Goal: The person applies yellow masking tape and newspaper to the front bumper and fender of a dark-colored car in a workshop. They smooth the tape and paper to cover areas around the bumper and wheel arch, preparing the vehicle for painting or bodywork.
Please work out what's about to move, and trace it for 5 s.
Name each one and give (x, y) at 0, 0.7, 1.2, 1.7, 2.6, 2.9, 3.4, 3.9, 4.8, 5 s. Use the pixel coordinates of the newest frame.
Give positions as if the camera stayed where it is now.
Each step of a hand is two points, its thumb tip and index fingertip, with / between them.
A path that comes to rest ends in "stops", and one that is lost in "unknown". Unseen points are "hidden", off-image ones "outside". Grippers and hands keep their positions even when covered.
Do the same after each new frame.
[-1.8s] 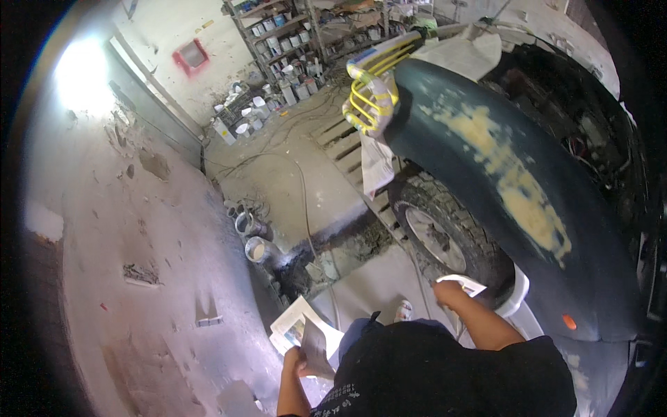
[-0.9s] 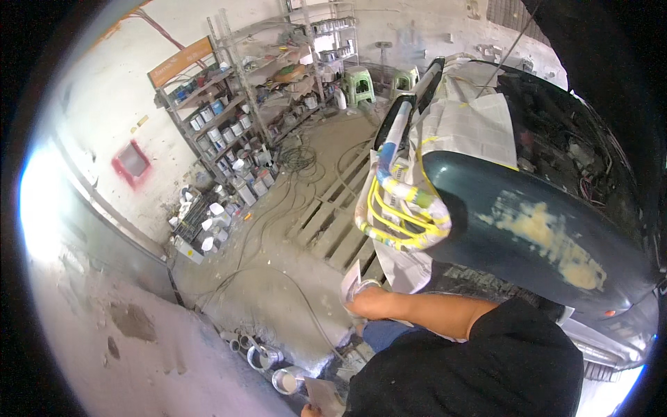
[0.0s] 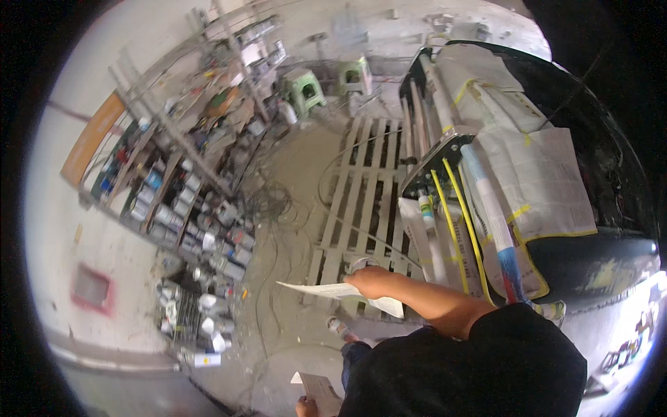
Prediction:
long newspaper strip: (319, 394) (286, 278) (299, 218) (322, 182) (385, 154) (390, 201) (339, 252) (342, 283) outside outside
folded newspaper sheet: (344, 294) (432, 118) (522, 88) (526, 112) (526, 112) (526, 112) (526, 112) (526, 112) hidden hidden
yellow masking tape roll: (363, 267) (469, 115) (560, 101) (520, 102) (379, 194) (396, 248) (398, 270) (384, 319) outside outside
left hand: (310, 401)/(308, 400) (271, 285)/(271, 284) (284, 220)/(283, 223) (309, 172)/(311, 172) (363, 155)/(372, 155) (375, 181)/(383, 162) (326, 253)/(384, 265) (364, 275)/(387, 285) (479, 346)/(493, 349) (496, 358)/(506, 362)
right hand: (361, 289)/(353, 284) (471, 87)/(470, 70) (545, 93)/(553, 87) (506, 102)/(517, 90) (364, 187)/(388, 185) (371, 238)/(405, 236) (365, 256)/(404, 257) (364, 300)/(393, 309) outside outside

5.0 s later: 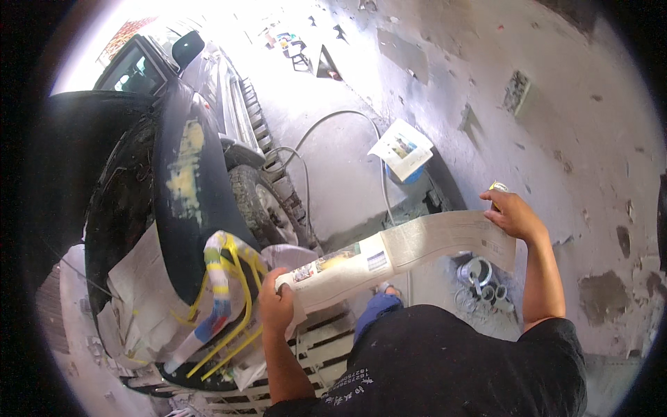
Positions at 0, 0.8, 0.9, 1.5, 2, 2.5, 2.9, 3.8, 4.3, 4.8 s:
long newspaper strip: (388, 252) (320, 129) (305, 121) (240, 120) (198, 143) (198, 153) (200, 156) (203, 162) (202, 152) (201, 156)
yellow masking tape roll: (498, 191) (353, 47) (332, 42) (237, 55) (192, 83) (182, 96) (183, 96) (211, 122) (194, 111) (192, 111)
left hand: (284, 286)/(284, 269) (255, 191)/(256, 181) (246, 185)/(246, 177) (206, 189)/(204, 189) (196, 207)/(188, 212) (202, 207)/(193, 216) (198, 193)/(195, 220) (199, 166)/(185, 187) (205, 163)/(190, 165) (209, 150)/(195, 151)
right hand: (489, 214)/(485, 196) (354, 60)/(347, 55) (332, 55)/(326, 51) (241, 63)/(235, 62) (197, 89)/(190, 90) (188, 103)/(182, 103) (189, 106)/(182, 105) (215, 134)/(204, 134) (203, 125)/(189, 123) (199, 111)/(184, 111)

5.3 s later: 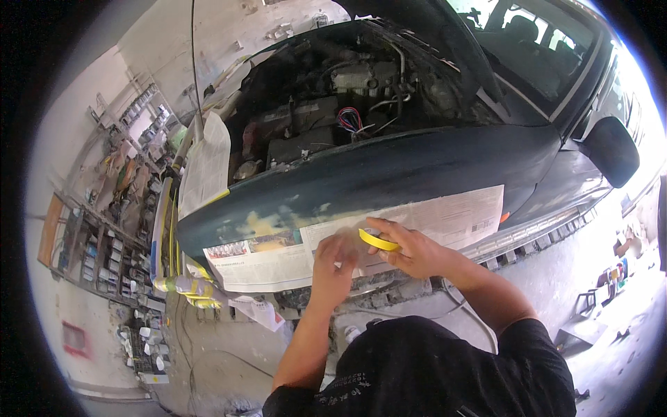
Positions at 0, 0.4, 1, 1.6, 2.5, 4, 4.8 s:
yellow masking tape roll: (378, 240) (372, 255) (395, 243) (431, 218) (420, 212) (416, 210) (423, 231)
left hand: (355, 257)/(348, 238) (350, 255)/(350, 244) (338, 246)/(339, 242) (210, 258)/(213, 258) (207, 247)/(207, 248) (238, 252)/(219, 246) (356, 254)/(342, 229)
right hand: (385, 255)/(371, 220) (378, 271)/(360, 240) (396, 257)/(380, 222) (447, 217)/(434, 192) (438, 209)/(432, 187) (432, 206)/(429, 187) (429, 246)/(422, 219)

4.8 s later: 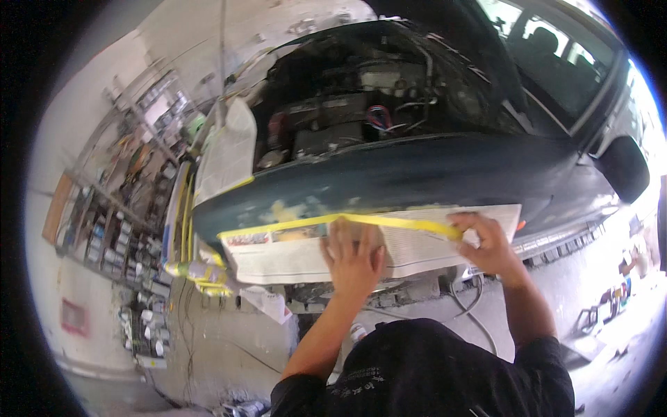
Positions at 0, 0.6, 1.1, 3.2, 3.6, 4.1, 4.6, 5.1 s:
long newspaper strip: (375, 245) (384, 243) (380, 242) (404, 232) (405, 238) (360, 238) (378, 315) (441, 376)
yellow masking tape roll: (448, 231) (521, 203) (516, 198) hidden hidden (534, 273) (528, 268) (495, 288)
left hand: (378, 250)/(366, 225) (380, 249)/(367, 222) (411, 250)/(404, 220) (513, 214)/(516, 206) (517, 219)/(518, 216) (534, 303)/(532, 299) (560, 390)/(576, 372) (429, 410)/(433, 404)
right hand: (453, 246)/(448, 219) (514, 209)/(518, 199) (508, 203)/(517, 200) (532, 217)/(530, 202) (530, 223)/(531, 205) (538, 256)/(542, 244) (531, 270)/(532, 250) (501, 297)/(491, 279)

